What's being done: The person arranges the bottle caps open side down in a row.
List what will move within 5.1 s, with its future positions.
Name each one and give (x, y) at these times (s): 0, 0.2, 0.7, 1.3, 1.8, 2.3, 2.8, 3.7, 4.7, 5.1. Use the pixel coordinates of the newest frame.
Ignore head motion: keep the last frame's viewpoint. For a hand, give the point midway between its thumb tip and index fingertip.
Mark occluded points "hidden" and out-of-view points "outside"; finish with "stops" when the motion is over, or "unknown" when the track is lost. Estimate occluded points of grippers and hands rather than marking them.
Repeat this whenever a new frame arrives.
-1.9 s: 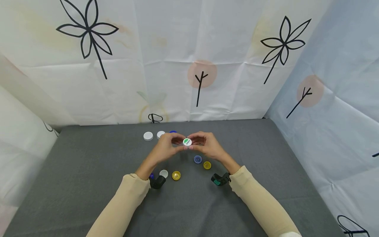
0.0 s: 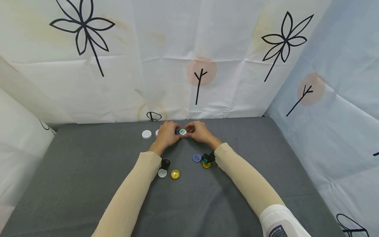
light blue bottle cap: (197, 158) (197, 158) (197, 158) (197, 158) (197, 159) (197, 156) (196, 153) (196, 149) stops
left hand: (181, 133) (180, 133) (186, 145) (193, 159) (194, 160) (194, 158) (192, 153) stops
right hand: (183, 133) (183, 133) (191, 147) (198, 162) (198, 161) (196, 159) (195, 156) (197, 151) stops

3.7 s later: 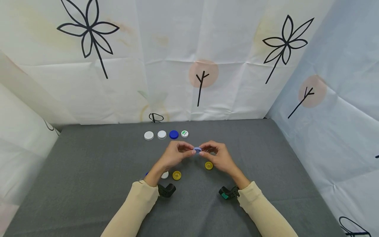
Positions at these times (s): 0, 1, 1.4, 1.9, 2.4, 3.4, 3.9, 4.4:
light blue bottle cap: (197, 150) (197, 150) (197, 151) (196, 147) (196, 135) stops
left hand: (194, 151) (194, 151) (195, 152) (194, 149) (194, 136) (186, 130) (187, 136) (196, 154)
right hand: (199, 152) (197, 152) (197, 153) (195, 149) (195, 136) (193, 133) (196, 134) (202, 152)

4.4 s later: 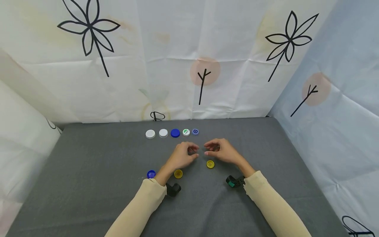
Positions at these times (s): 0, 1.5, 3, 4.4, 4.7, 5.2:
yellow bottle cap with dark logo: (210, 164) (205, 159) (190, 150) (191, 151) (194, 149) (205, 132)
left hand: (198, 153) (204, 160) (187, 151) (189, 153) (187, 153) (176, 154)
right hand: (204, 150) (205, 161) (192, 151) (190, 153) (193, 151) (204, 133)

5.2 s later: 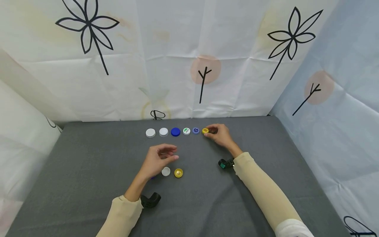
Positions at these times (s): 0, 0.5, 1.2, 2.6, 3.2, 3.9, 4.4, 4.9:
yellow bottle cap: (178, 173) (178, 173) (178, 173) (185, 167) (186, 159) (186, 155) stops
left hand: (177, 153) (176, 155) (176, 170) (179, 165) (182, 159) (182, 154) stops
right hand: (205, 132) (204, 132) (190, 162) (182, 167) (184, 162) (185, 155) stops

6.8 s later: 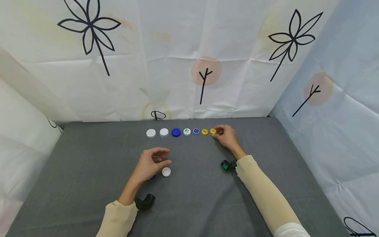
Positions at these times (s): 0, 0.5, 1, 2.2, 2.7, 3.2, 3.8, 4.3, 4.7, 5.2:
white bottle cap with small print: (166, 172) (166, 172) (166, 172) (175, 167) (176, 166) (177, 167) (179, 167) stops
left hand: (169, 158) (165, 162) (166, 171) (173, 171) (174, 170) (176, 170) (178, 170) (179, 170) (179, 166) (177, 165)
right hand: (213, 132) (207, 138) (189, 159) (178, 169) (178, 169) (179, 169) stops

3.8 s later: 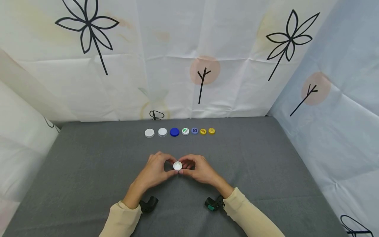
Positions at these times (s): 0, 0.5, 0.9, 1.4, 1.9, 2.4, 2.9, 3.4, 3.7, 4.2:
white bottle cap with small print: (178, 166) (179, 166) (179, 165) (179, 163) (180, 162) (181, 159) (181, 159) (181, 160) (183, 160) (206, 147)
left hand: (177, 169) (177, 169) (178, 165) (175, 165) (176, 163) (177, 160) (179, 161) (178, 162) (178, 162) (166, 161)
right hand: (177, 168) (177, 168) (177, 167) (178, 166) (179, 163) (181, 162) (181, 162) (181, 162) (182, 162) (205, 148)

